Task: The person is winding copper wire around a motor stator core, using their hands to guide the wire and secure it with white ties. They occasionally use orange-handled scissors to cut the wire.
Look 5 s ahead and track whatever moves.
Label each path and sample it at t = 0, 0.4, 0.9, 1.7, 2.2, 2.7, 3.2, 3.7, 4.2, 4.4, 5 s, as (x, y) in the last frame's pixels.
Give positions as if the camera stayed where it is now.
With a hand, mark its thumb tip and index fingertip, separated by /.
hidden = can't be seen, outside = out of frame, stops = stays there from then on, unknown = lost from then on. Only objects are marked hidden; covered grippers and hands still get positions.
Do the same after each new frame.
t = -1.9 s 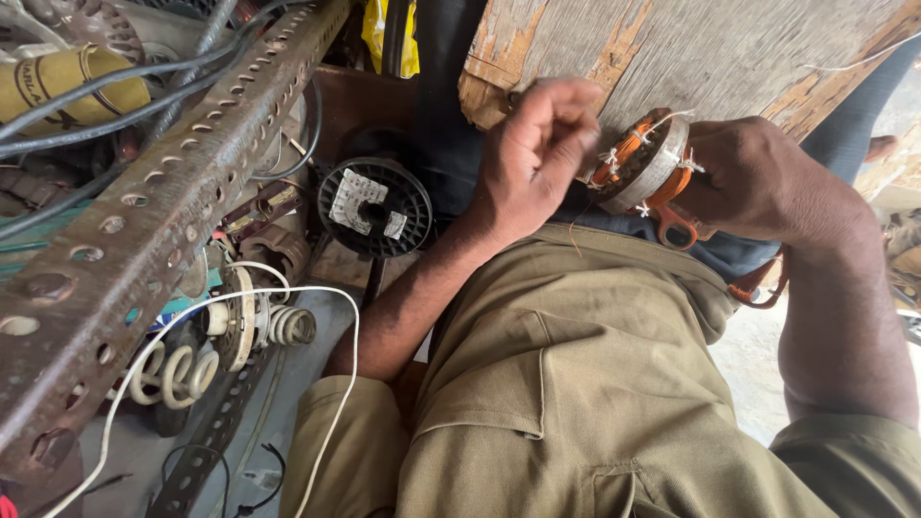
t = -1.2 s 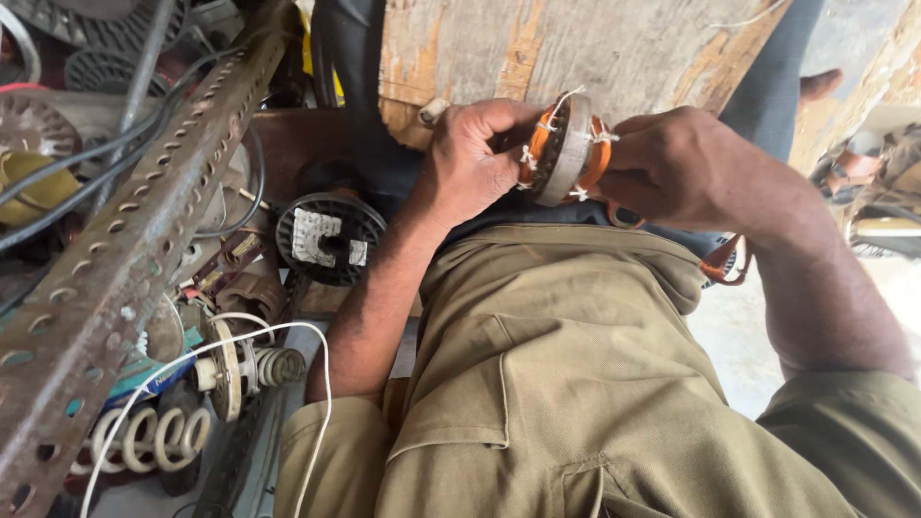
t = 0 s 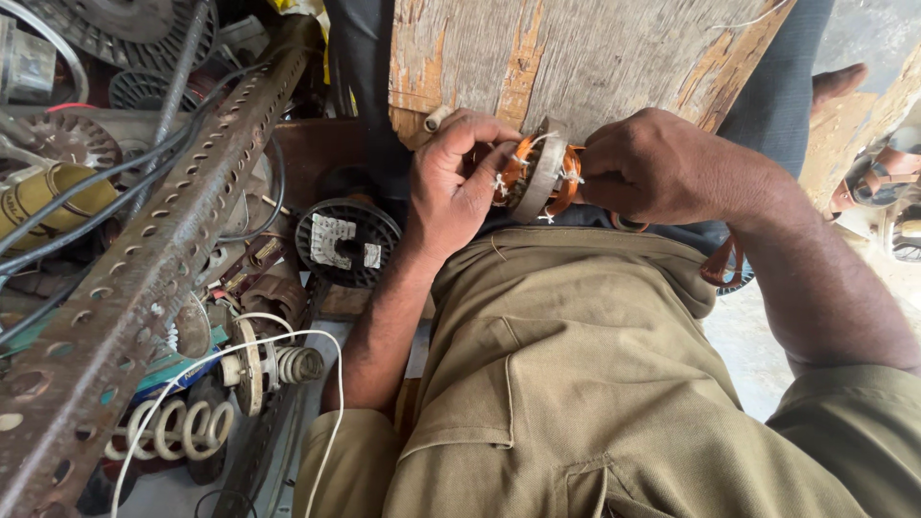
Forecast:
motor stator core with copper windings: (540, 173) (537, 173) (542, 174) (543, 184) (613, 124) (614, 140) (616, 131) (608, 124) (621, 122) stops
loop of copper wire: (727, 265) (727, 265) (727, 265) (759, 200) (860, 159) (865, 132) (865, 124) (876, 116) (876, 115) (879, 111) (876, 123)
left hand: (511, 146)/(512, 142) (490, 146)/(493, 141) (505, 170)/(509, 134) (506, 195)/(527, 182) (580, 118)/(604, 105) (601, 131)/(606, 109) (612, 133)/(612, 102) (609, 127)/(611, 88) (627, 133)/(636, 95) (628, 134)/(634, 97) (630, 136)/(634, 102)
right hand: (577, 193)/(584, 186) (574, 195)/(585, 191) (580, 191)/(592, 187) (599, 194)/(610, 212) (672, 168)/(677, 145) (677, 157)/(686, 141) (670, 147)/(678, 112) (678, 135)/(686, 102) (667, 140)/(677, 106) (665, 129)/(673, 100) (688, 159)/(691, 111)

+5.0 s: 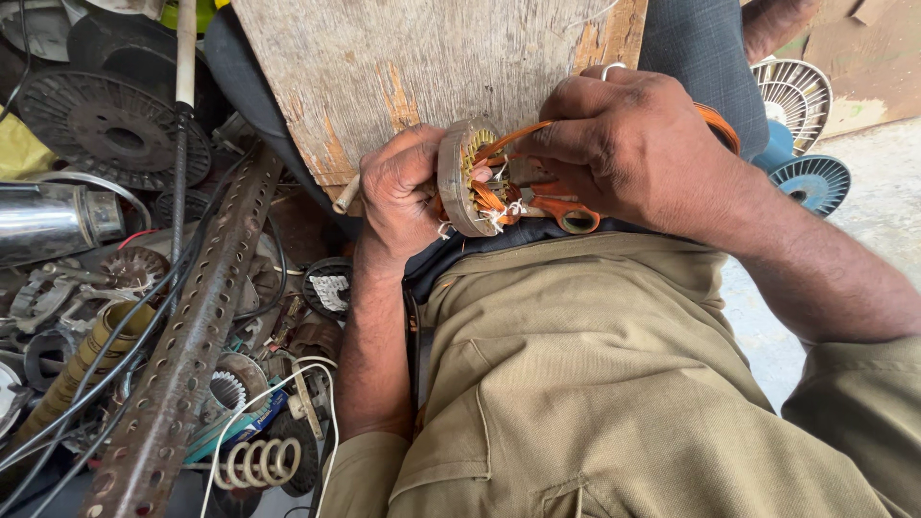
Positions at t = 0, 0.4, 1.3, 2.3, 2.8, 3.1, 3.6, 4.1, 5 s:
loop of copper wire: (715, 122) (514, 115) (721, 121) (718, 121) (707, 123) (711, 126) (706, 130) (698, 123) (683, 123)
right hand: (545, 196)/(527, 149) (555, 149)/(544, 127) (554, 188)/(526, 143) (537, 188)/(524, 160) (540, 205)/(513, 153) (533, 197)/(523, 154) (531, 201)/(535, 156) (530, 195)/(516, 161) (530, 190)/(508, 152)

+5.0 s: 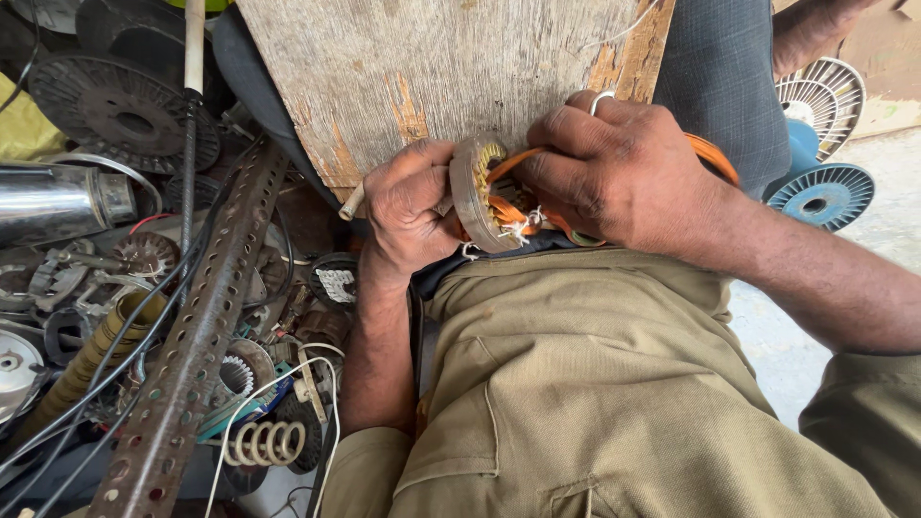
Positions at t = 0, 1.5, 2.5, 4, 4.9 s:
motor stator core with copper windings: (488, 193) (472, 196) (471, 189) (497, 211) outside
loop of copper wire: (709, 152) (674, 202) (650, 189) (736, 229) (776, 197)
left hand: (494, 196)/(479, 162) (444, 200)/(437, 193) (445, 185)/(440, 178) (474, 192)/(472, 186) (546, 28)/outside
right hand: (545, 210)/(525, 171) (517, 200)/(516, 183) (513, 276)/(506, 233) (550, 249)/(542, 235) (655, 47)/(646, 25)

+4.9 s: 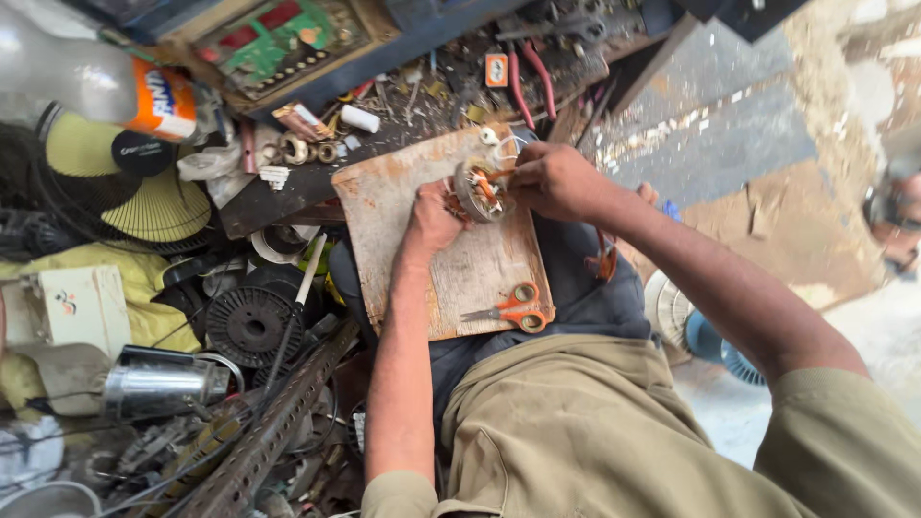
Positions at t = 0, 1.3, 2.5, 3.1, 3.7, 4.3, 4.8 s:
motor stator core with copper windings: (481, 190) (494, 200) (498, 206) (502, 193) (506, 190) hidden hidden
loop of copper wire: (606, 256) (592, 275) (575, 267) (581, 265) (581, 262) (562, 261) (562, 261)
left hand: (479, 208)/(479, 185) (479, 193)/(478, 181) (493, 235)/(483, 152) (463, 190)/(458, 157) (461, 188)/(437, 148) (488, 162)/(491, 148) (486, 169)/(485, 151)
right hand: (516, 198)/(509, 191) (519, 201)/(515, 189) (513, 188)/(510, 159) (506, 177)/(490, 142) (510, 171)/(489, 141) (552, 36)/(524, 13) unknown

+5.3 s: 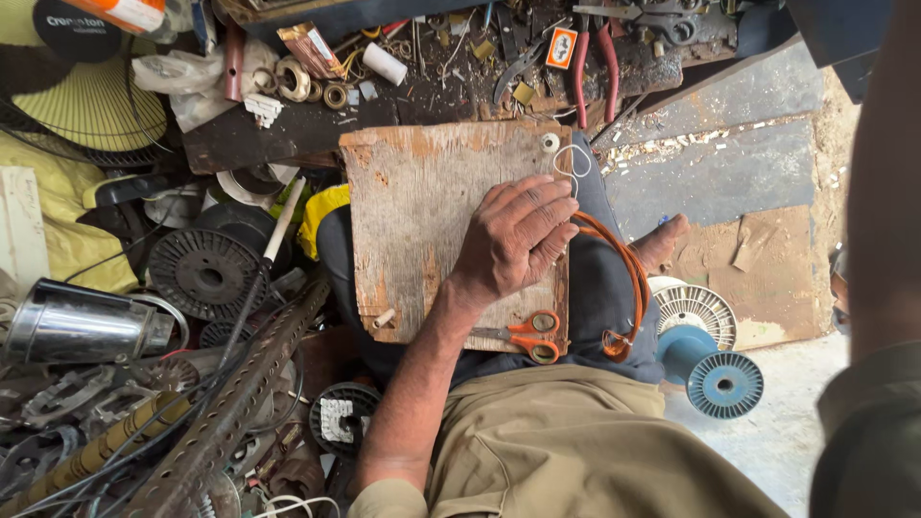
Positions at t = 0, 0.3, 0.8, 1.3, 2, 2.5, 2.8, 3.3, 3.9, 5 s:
motor stator core with copper windings: hidden (554, 226) (546, 243) stops
orange-handled scissors: (524, 337) (524, 337) (524, 337) (521, 338) (585, 257) (576, 250) (573, 248) (573, 246) (564, 243) hidden
small yellowish insulation paper piece: hidden (583, 207) (576, 199) (574, 195) (561, 189) (561, 191) (560, 190) (561, 191) (550, 185) hidden
left hand: (575, 231)/(570, 204) (580, 232)/(567, 189) (565, 200)/(567, 186) (563, 197)/(564, 183) (550, 194)/(544, 183) (548, 194)/(541, 183) (547, 193)/(541, 182) (549, 195)/(545, 185) (547, 192)/(549, 170) (571, 197)/(564, 185)

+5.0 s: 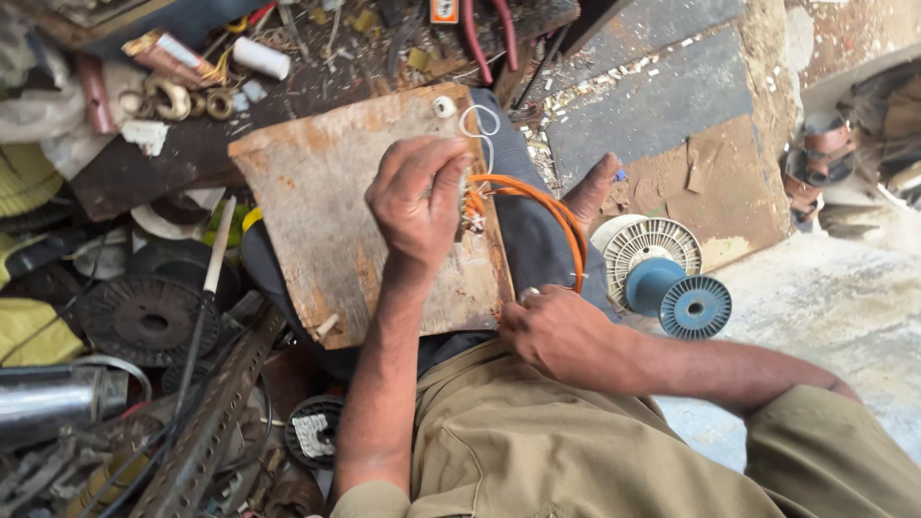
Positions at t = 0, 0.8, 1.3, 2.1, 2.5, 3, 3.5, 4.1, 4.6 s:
loop of copper wire: (555, 213) (555, 213) (555, 213) (555, 213) (595, 292) stops
small yellowish insulation paper piece: hidden (460, 124) (475, 138) (486, 150) hidden hidden hidden hidden hidden
left hand: (467, 152)/(456, 141) (472, 149)/(452, 140) (473, 150)/(464, 131) (468, 147)/(458, 122) (461, 143)/(459, 122) (455, 144)/(449, 115) stops
right hand: (519, 342)/(515, 329) (479, 136)/(463, 112) (496, 132)/(489, 109) (501, 157)/(506, 143) (491, 215)/(497, 191) (493, 215)/(491, 187) (497, 203)/(502, 187) (490, 200)/(505, 185) (500, 220)/(470, 198)

